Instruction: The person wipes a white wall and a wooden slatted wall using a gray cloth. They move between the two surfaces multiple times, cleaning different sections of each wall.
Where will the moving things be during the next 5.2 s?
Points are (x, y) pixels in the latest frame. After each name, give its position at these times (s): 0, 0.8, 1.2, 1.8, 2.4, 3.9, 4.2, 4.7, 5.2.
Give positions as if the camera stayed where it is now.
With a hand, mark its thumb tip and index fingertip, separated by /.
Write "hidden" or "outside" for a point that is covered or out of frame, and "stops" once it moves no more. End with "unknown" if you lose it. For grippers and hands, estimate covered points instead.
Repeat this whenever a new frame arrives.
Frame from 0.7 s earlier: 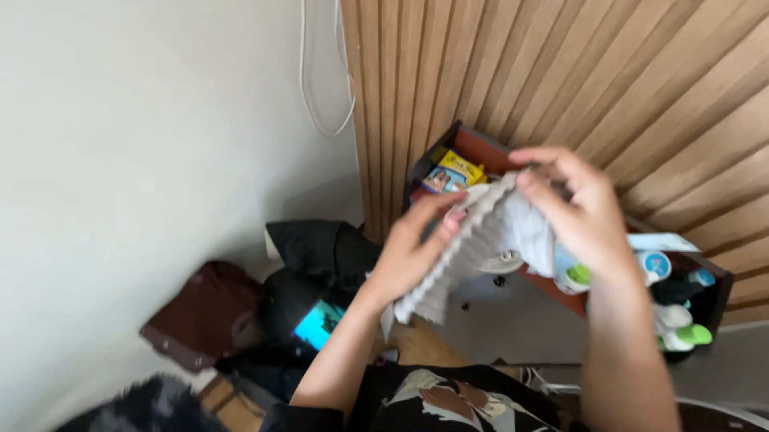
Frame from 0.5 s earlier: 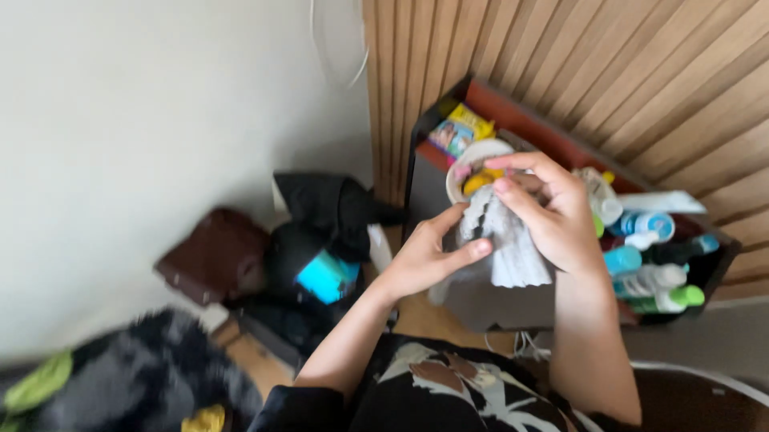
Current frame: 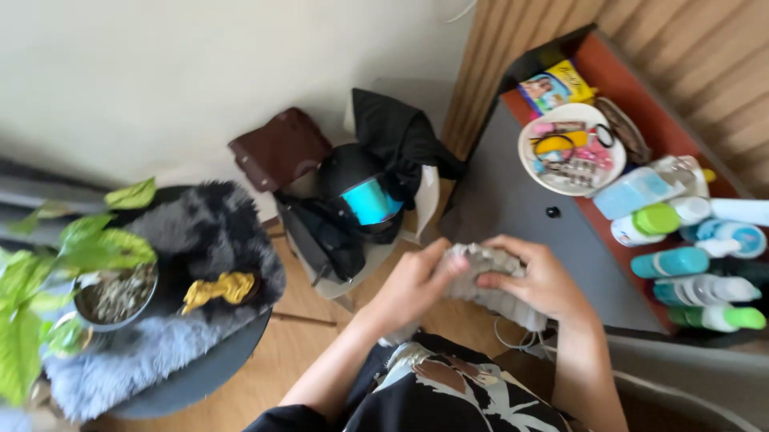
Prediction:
gray ribbed cloth: (487, 282) (377, 242) (341, 201) (279, 103) outside (313, 129) (347, 176) (337, 207) (304, 227)
left hand: (466, 265)/(456, 265) (314, 262)/(325, 240) (254, 219)/(256, 213) (207, 115)/(205, 114) outside (312, 127)/(299, 123) (333, 173)/(325, 160) (306, 192)/(301, 182) (311, 223)/(305, 206)
right hand: (478, 284)/(477, 249) (415, 225)/(411, 225) (398, 177)/(397, 163) (347, 72)/(351, 66) outside (318, 121)/(306, 108) (360, 165)/(357, 160) (350, 192)/(338, 203) (328, 216)/(300, 230)

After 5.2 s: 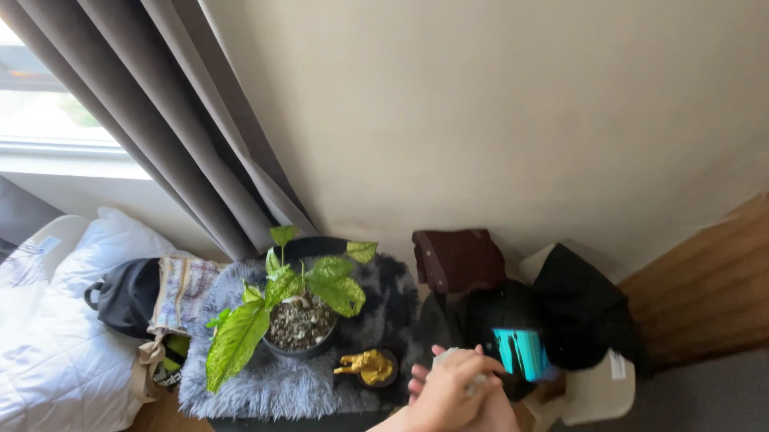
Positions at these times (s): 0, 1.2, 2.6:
gray ribbed cloth: (460, 366) (473, 397) outside
left hand: (491, 384)/(495, 365) (463, 385)/(457, 358) outside
right hand: (475, 358)/(438, 353) (493, 403)/(491, 377) (506, 406)/(489, 399)

